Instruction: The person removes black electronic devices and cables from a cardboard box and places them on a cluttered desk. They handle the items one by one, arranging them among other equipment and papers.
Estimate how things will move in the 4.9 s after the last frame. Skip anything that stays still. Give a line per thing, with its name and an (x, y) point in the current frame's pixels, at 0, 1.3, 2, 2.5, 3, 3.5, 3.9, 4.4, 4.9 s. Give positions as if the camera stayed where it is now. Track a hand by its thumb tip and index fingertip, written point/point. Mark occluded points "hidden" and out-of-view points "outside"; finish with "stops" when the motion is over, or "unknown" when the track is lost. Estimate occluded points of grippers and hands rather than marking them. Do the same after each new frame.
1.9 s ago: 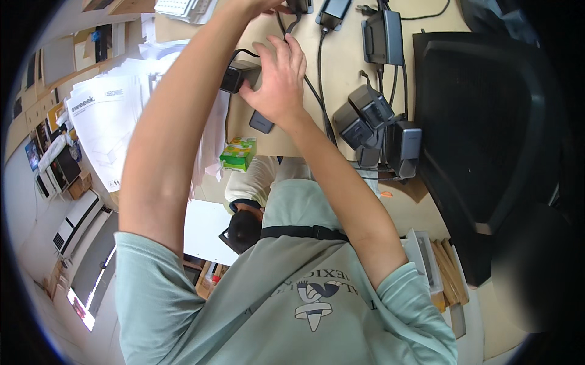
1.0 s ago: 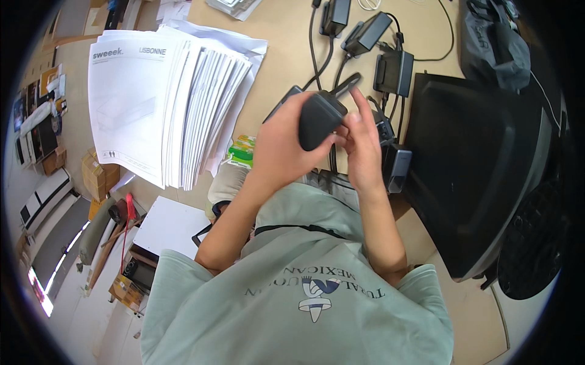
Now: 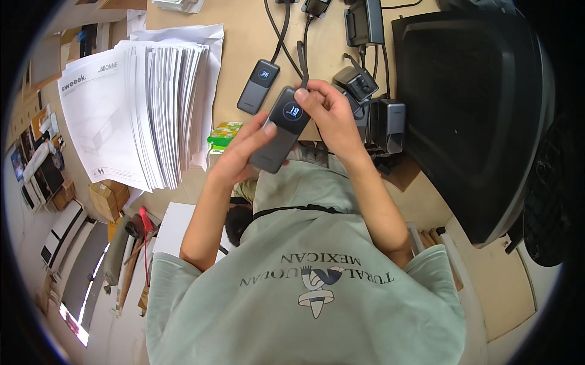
dark gray power bank with cable, display reading 19: (280, 130) (241, 81) (243, 72) (244, 82) stops
left hand: (271, 125)/(286, 115) (247, 99)/(223, 82) (258, 71)/(230, 43) (260, 5)/outside outside outside outside outside outside
right hand: (295, 92)/(296, 90) (281, 20)/(279, 21) (275, 14)/(286, 15) (284, 2)/(284, 5) (285, 11)/(283, 12) (283, 7)/(279, 6) (284, 5)/(275, 13) (279, 4)/(275, 10) (279, 46)/(287, 33)

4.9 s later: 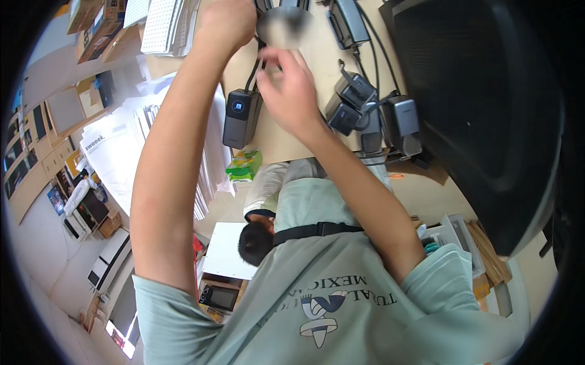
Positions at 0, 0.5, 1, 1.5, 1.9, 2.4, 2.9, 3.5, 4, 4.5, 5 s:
dark gray power bank with cable, display reading 20: (356, 90) (355, 83) (348, 149) (266, 137) (231, 113) (230, 118) (234, 118) (232, 132) stops
dark gray power bank with cable, display reading 24: (342, 116) (342, 116) (342, 116) (342, 116) hidden hidden hidden hidden hidden (338, 116) (290, 171)
left hand: (236, 17)/outside (310, 127)/(312, 101) (355, 183)/(341, 124) (285, 151)/(247, 131) (247, 115)/(214, 109) (244, 123)/(215, 110) (248, 124)/(218, 102) (245, 23)/outside (246, 26)/outside (246, 40)/(242, 12) (303, 195)/(275, 150)
right hand: (265, 74)/(269, 58) (349, 82)/(365, 59) (360, 167)/(379, 78) (340, 35)/(322, 29) (289, 16)/(273, 18) (268, 31)/(261, 35) (258, 29)/(255, 35) (256, 23)/(254, 32) (253, 29)/(257, 31) (338, 129)/(337, 90) (299, 191)/(275, 127)

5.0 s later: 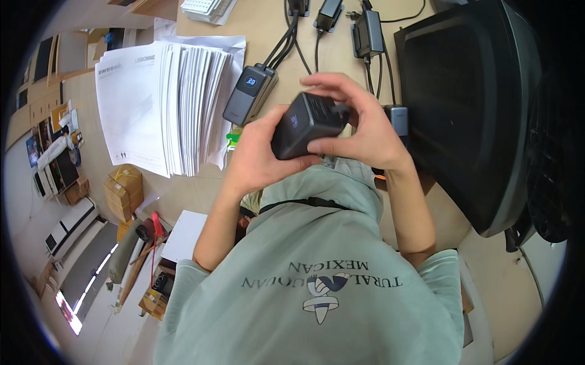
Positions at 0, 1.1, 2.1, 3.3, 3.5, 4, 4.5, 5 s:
dark gray power bank with cable, display reading 19: (262, 94) (262, 94) (262, 94) (262, 94) (262, 94) (262, 94) (265, 88) (267, 83)
dark gray power bank with cable, display reading 20: (246, 95) (246, 95) (246, 95) (246, 95) (246, 95) (246, 95) (246, 95) (253, 83)
dark gray power bank with cable, display reading 24: (306, 127) (245, 91) (237, 103) (237, 103) (237, 103) (237, 103) (278, 100) (278, 96)
left hand: (310, 155)/(293, 111) (257, 109)/(230, 88) outside (270, 7)/outside (270, 6)/outside (260, 61)/(252, 34) (279, 115)/(267, 84) (263, 97)/(241, 76)
right hand: (315, 141)/(311, 80) (311, 15)/(303, 16) (297, 22)/(295, 24) (293, 15)/(293, 19) (297, 12)/(294, 18) (261, 98)/(269, 87) (282, 94)/(279, 91) (280, 91)/(292, 98)

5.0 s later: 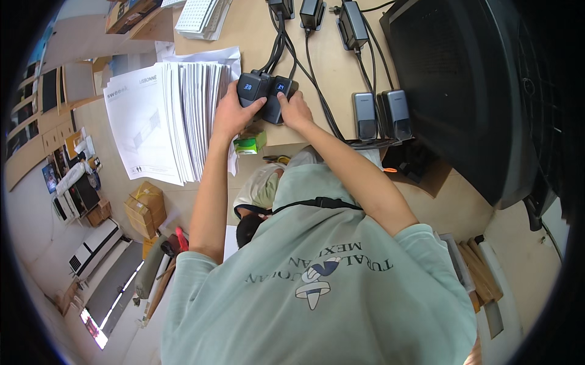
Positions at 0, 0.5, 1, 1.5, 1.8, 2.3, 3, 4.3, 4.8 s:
dark gray power bank with cable, display reading 19: (264, 89) (261, 91) (261, 88) (242, 80) (261, 84) (255, 90) (257, 87) hidden hidden
dark gray power bank with cable, display reading 20: (250, 90) (247, 90) (248, 89) (230, 83) (249, 84) (235, 84) (239, 86) hidden hidden
left hand: (261, 102)/(239, 85) (258, 105)/(239, 89) (259, 100)/(235, 83) (248, 88)/(214, 79) (261, 94)/(233, 78) (253, 99)/(218, 81) (254, 99)/(222, 79) (279, 113)/(258, 98) (368, 167)/(363, 161)
right hand: (279, 94)/(292, 100) (279, 95)/(288, 103) (278, 103)/(287, 103) (326, 165)/(327, 158) (325, 155)/(325, 150) (275, 103)/(276, 85) (272, 73)/(274, 57) (383, 173)/(382, 166) (372, 218)/(368, 218)

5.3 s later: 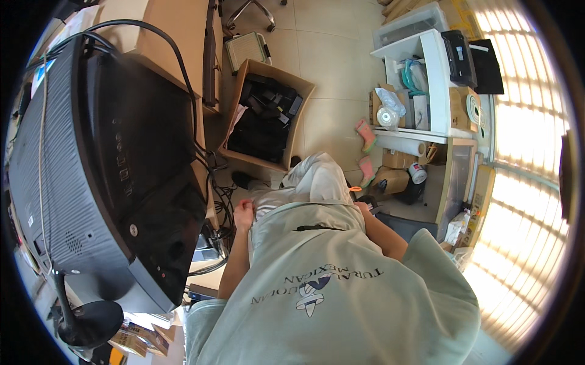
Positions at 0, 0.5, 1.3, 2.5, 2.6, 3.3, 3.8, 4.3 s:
left hand: (250, 203)/(250, 202) (272, 203)/(272, 203) (306, 181)/(298, 187) (283, 140)/(295, 134) (284, 137)/(295, 131) (291, 128)/(297, 128) (287, 139)/(294, 142) (289, 137)/(292, 140)
right hand: (342, 214)/(343, 214) (358, 117)/(357, 116) (292, 97)/(290, 95) (290, 136)/(289, 135) (291, 134)/(290, 133) (311, 140)/(300, 130) (267, 106)/(266, 104) (260, 108)/(263, 105)

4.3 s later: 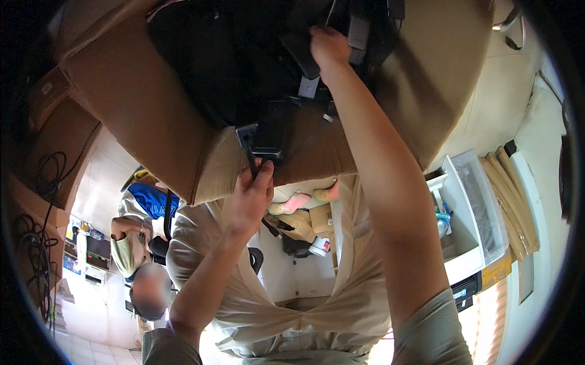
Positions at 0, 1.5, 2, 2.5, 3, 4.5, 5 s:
bunch of dark power banks with cables: (259, 137) (274, 113) (273, 118) (257, 109) (263, 116) (264, 116) (220, 108)
flat gray power bank: (299, 55) (299, 55) (299, 55) (299, 55) (299, 55) (299, 55) (298, 42)
left hand: (269, 161)/(264, 175) (288, 146)/(291, 164) (290, 154)/(293, 167) (283, 143)/(278, 165) (284, 148)/(281, 166) (265, 127)/(277, 151) (226, 124)/(230, 144)
right hand: (313, 26)/(323, 29) (268, 220)/(264, 199) (250, 235)/(240, 208) (318, 16)/(328, 11) (328, 15)/(339, 10) (223, 254)/(219, 240) (300, 52)/(315, 28)

